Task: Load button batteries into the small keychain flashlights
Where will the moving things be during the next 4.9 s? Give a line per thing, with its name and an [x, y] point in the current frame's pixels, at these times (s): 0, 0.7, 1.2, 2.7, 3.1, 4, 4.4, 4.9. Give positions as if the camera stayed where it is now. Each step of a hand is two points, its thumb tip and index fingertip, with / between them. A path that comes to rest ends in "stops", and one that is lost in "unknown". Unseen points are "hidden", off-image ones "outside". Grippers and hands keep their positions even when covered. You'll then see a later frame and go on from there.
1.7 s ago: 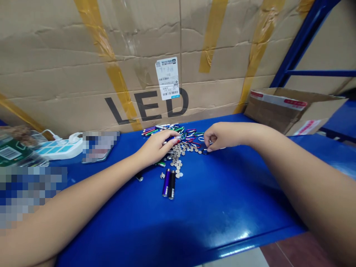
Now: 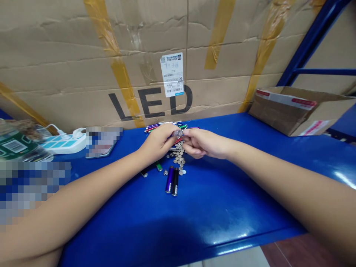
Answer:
blue keychain flashlight: [177, 134] [179, 132] [180, 132] [171, 128] [171, 127] [174, 132] [174, 132] hidden
blue carabiner clip: [185, 137] [185, 134] [187, 135] [189, 128] [188, 129] hidden hidden hidden
black keychain flashlight: hidden hidden hidden hidden hidden hidden [163, 133] [174, 139]
left hand: [178, 134]/[179, 138] [179, 136]/[177, 131] [180, 133]/[177, 133] [172, 130]/[173, 127] [169, 129]/[172, 126] [163, 143]/[161, 146] [166, 138]/[167, 137] [178, 141]/[179, 138]
right hand: [179, 133]/[193, 146] [188, 133]/[193, 140] [187, 132]/[190, 139] [191, 126]/[194, 133] [192, 128]/[194, 132] [190, 139]/[189, 141] [193, 143]/[191, 145] [188, 153]/[186, 152]

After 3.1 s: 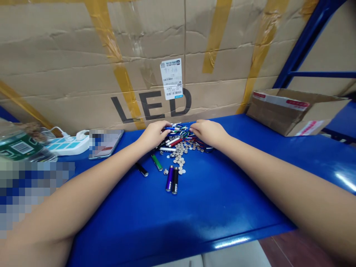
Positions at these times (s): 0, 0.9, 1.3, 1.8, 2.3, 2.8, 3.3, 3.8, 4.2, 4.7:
black keychain flashlight: hidden hidden [163, 134] [174, 140] stops
left hand: [169, 130]/[172, 127] [163, 144]/[161, 146] [166, 139]/[167, 138] [178, 141]/[179, 138] [176, 142]/[182, 139] [177, 140]/[184, 136] stops
right hand: [192, 129]/[193, 133] [189, 139]/[189, 142] [193, 144]/[191, 145] [188, 153]/[186, 153] [187, 152]/[188, 154] [184, 137]/[182, 135] stops

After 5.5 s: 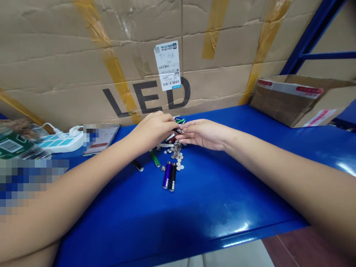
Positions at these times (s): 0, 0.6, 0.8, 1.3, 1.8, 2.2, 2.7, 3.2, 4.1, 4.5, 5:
left hand: [175, 130]/[180, 127] [173, 132]/[176, 130] [172, 134]/[176, 129] [176, 133]/[179, 128] [178, 134]/[178, 130] [178, 136]/[179, 132] [178, 136]/[179, 133] [177, 134]/[174, 134] [178, 137]/[178, 134] stops
right hand: [181, 132]/[177, 128] [184, 129]/[180, 126] [180, 126]/[178, 124] [182, 126]/[176, 129] [188, 123]/[177, 125] [189, 126]/[177, 128] [187, 130]/[179, 130] [187, 142]/[184, 144] [187, 143]/[187, 146] [185, 134]/[187, 137] [180, 133]/[182, 133]

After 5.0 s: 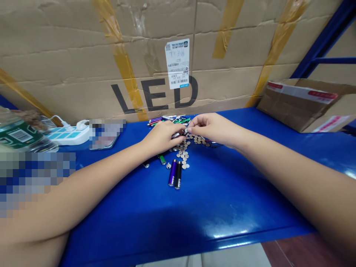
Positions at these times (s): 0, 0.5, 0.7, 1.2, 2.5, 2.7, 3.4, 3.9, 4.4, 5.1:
silver flashlight end cap: hidden hidden hidden hidden [171, 150] [171, 150] [173, 149] [186, 128] [187, 126] [189, 127]
left hand: [185, 138]/[186, 135] [185, 138]/[185, 135] [186, 135]/[184, 132] [185, 135]/[183, 132] [185, 136]/[185, 134] [184, 134]/[184, 132] [178, 133]/[180, 133] [184, 134]/[185, 133] [187, 136]/[186, 134] [184, 129]/[186, 131]
right hand: [188, 131]/[189, 132] [193, 128]/[191, 125] [196, 134]/[193, 133] [194, 142]/[190, 144] [186, 128]/[184, 129] [188, 127]/[186, 124] [175, 149]/[179, 151] [188, 133]/[187, 130] [188, 123]/[185, 124] [192, 127]/[191, 129]

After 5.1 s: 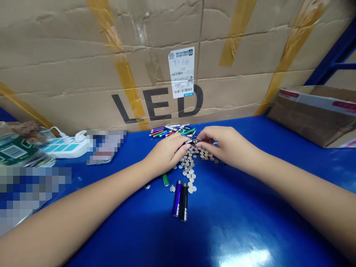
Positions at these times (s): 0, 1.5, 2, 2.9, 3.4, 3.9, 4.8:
black keychain flashlight: [187, 143] [193, 151] [188, 144] [187, 144] [191, 144] [189, 145] [185, 146]
silver flashlight end cap: [195, 142] [198, 152] [197, 143] stops
left hand: [189, 145]/[191, 146] [189, 150]/[199, 146] [190, 146]/[195, 141] [191, 147]/[195, 141] stops
right hand: [198, 142]/[197, 144] [200, 154]/[208, 159] [197, 143]/[206, 154] [199, 145]/[207, 153] [196, 142]/[198, 155] [199, 146]/[206, 152] [200, 145]/[207, 150]

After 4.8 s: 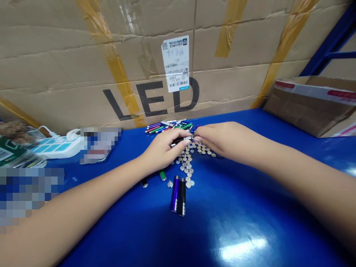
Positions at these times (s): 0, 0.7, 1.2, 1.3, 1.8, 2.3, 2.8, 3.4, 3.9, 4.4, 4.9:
black keychain flashlight: [182, 140] [183, 141] [185, 139] [181, 136] [181, 139] [182, 141] [185, 148] [183, 145] [181, 142] [181, 141] [175, 136]
black carabiner clip: hidden hidden hidden hidden [221, 153] [220, 151] [203, 158] [198, 148] [199, 137] [196, 145] [191, 138]
silver flashlight end cap: [192, 138] [191, 140] [192, 138] [191, 134] [190, 136] [191, 138] [194, 147] [190, 144] [185, 140] [186, 139] [179, 131]
left hand: [189, 141]/[192, 138] [188, 144]/[191, 142] [188, 142]/[192, 136] [188, 138]/[191, 132] [188, 140]/[191, 133] [189, 142]/[193, 136] [194, 153]/[198, 144] [184, 146]/[185, 149] [191, 143]/[191, 142] [190, 141]/[184, 150] [187, 134]/[178, 144]
right hand: [197, 139]/[204, 144] [190, 135]/[198, 151] [190, 129]/[198, 148] [196, 126]/[204, 143] [228, 158]/[228, 159] [229, 154]/[229, 158] [209, 160]/[205, 161] [190, 150]/[205, 159] [194, 143]/[210, 153] [193, 150]/[197, 149] [193, 145]/[198, 143]

